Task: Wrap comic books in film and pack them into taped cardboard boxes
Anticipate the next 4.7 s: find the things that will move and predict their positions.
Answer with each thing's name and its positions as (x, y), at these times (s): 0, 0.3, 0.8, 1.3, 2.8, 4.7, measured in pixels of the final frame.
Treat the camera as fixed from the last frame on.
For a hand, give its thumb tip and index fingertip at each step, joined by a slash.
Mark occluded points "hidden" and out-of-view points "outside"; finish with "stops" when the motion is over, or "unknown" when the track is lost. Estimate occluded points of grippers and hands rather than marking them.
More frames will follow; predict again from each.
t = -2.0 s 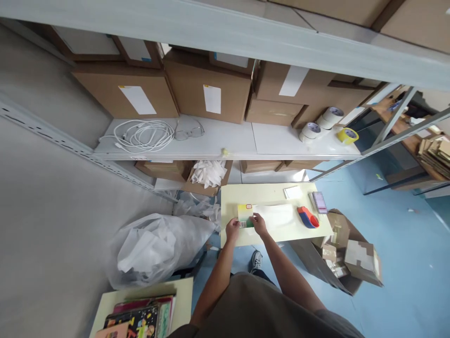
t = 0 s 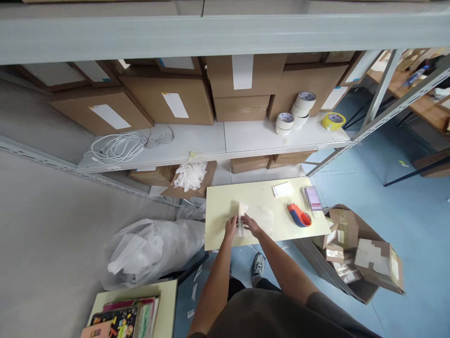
small yellow-green comic book: (242, 220) (250, 219) (239, 217) (251, 212) (213, 208) (222, 219)
clear film sheet: (257, 220) (258, 220) (248, 216) (253, 212) hidden hidden
right hand: (245, 212)/(240, 217) (259, 212)/(257, 212) (247, 212)/(243, 213) (261, 214)/(258, 213) (221, 219)/(218, 209) outside

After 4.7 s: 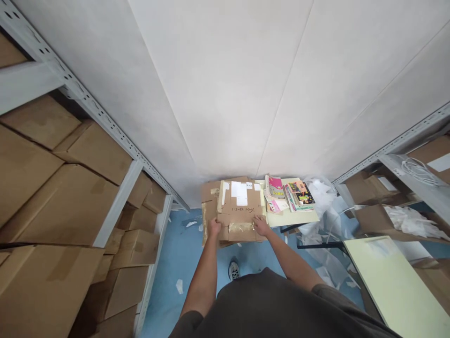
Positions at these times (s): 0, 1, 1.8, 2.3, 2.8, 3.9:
brown cardboard box with white labels: (240, 210) (247, 209) (329, 216) (411, 257) (415, 259) outside
right hand: (254, 227)/(251, 219) (270, 220)/(266, 218) (359, 250)/(354, 238) (435, 309)/(433, 300) (413, 294)/(423, 299) outside

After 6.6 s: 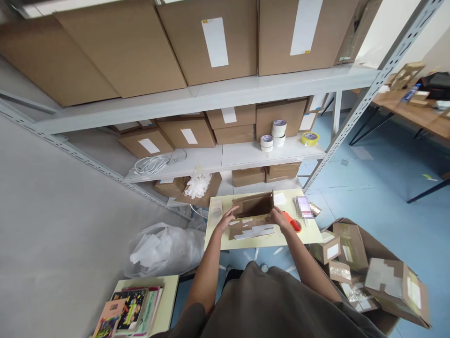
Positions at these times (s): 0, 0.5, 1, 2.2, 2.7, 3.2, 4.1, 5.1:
brown cardboard box with white labels: (252, 216) (253, 222) stops
orange and blue tape dispenser: (292, 222) (292, 222) (292, 222) (292, 222) (292, 222) (292, 222) (285, 218) (261, 212)
left hand: (234, 216)/(239, 207) (236, 213)/(239, 212) (240, 225)/(237, 209) (234, 218)/(235, 213) (237, 222)/(234, 218) (238, 219)/(229, 212) (241, 215)/(230, 210) (242, 214)/(231, 209)

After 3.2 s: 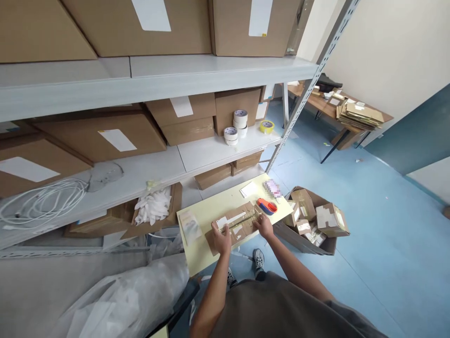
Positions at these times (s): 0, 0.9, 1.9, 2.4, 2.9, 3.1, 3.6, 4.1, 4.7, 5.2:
brown cardboard box with white labels: (237, 226) (238, 221) (238, 224) (240, 219) (245, 220) (245, 220) (245, 220) (245, 220) (245, 219) (248, 218)
orange and blue tape dispenser: (266, 206) (262, 205) (244, 209) (243, 218) (244, 215) (244, 214) (250, 213) stops
left hand: (225, 225)/(211, 223) (225, 220)/(211, 220) (227, 219)/(212, 218) (228, 217)/(215, 214) (235, 208)/(234, 210) (234, 208)/(234, 210) (221, 215)/(222, 217) (215, 227)/(216, 228) (217, 227)/(210, 231) (226, 221)/(226, 224)
right hand: (255, 222)/(257, 215) (267, 209)/(265, 205) (251, 216)/(251, 209) (246, 225)/(247, 219) unknown

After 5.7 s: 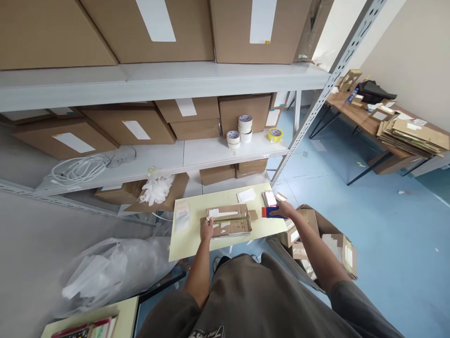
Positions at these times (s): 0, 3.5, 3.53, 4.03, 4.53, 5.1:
brown cardboard box with white labels: (229, 222) (213, 214) (216, 214) (211, 213) (216, 212) (217, 212)
left hand: (211, 218)/(211, 221) (208, 231)/(205, 222) (206, 231)/(203, 220) (211, 217)/(212, 212) (207, 217)/(204, 211) (211, 213)/(199, 205)

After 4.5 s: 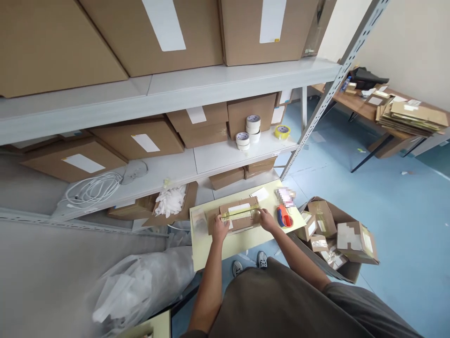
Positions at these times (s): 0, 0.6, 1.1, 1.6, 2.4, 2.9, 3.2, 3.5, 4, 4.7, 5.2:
brown cardboard box with white labels: (239, 215) (237, 215) (242, 215) (241, 219) (241, 211) (243, 214) (244, 218) (244, 218) (244, 218) (250, 214) (250, 214)
left hand: (228, 221)/(223, 215) (231, 216)/(217, 209) (231, 220)/(229, 224) (240, 241)/(231, 215) (237, 223)/(224, 201) (236, 216)/(224, 204) (228, 212)/(226, 206) (225, 208)/(226, 207) (224, 205)/(226, 206) (205, 219)/(205, 213) (197, 230)/(195, 225)
right hand: (260, 219)/(256, 209) (257, 216)/(257, 200) (256, 201)/(256, 200) unknown

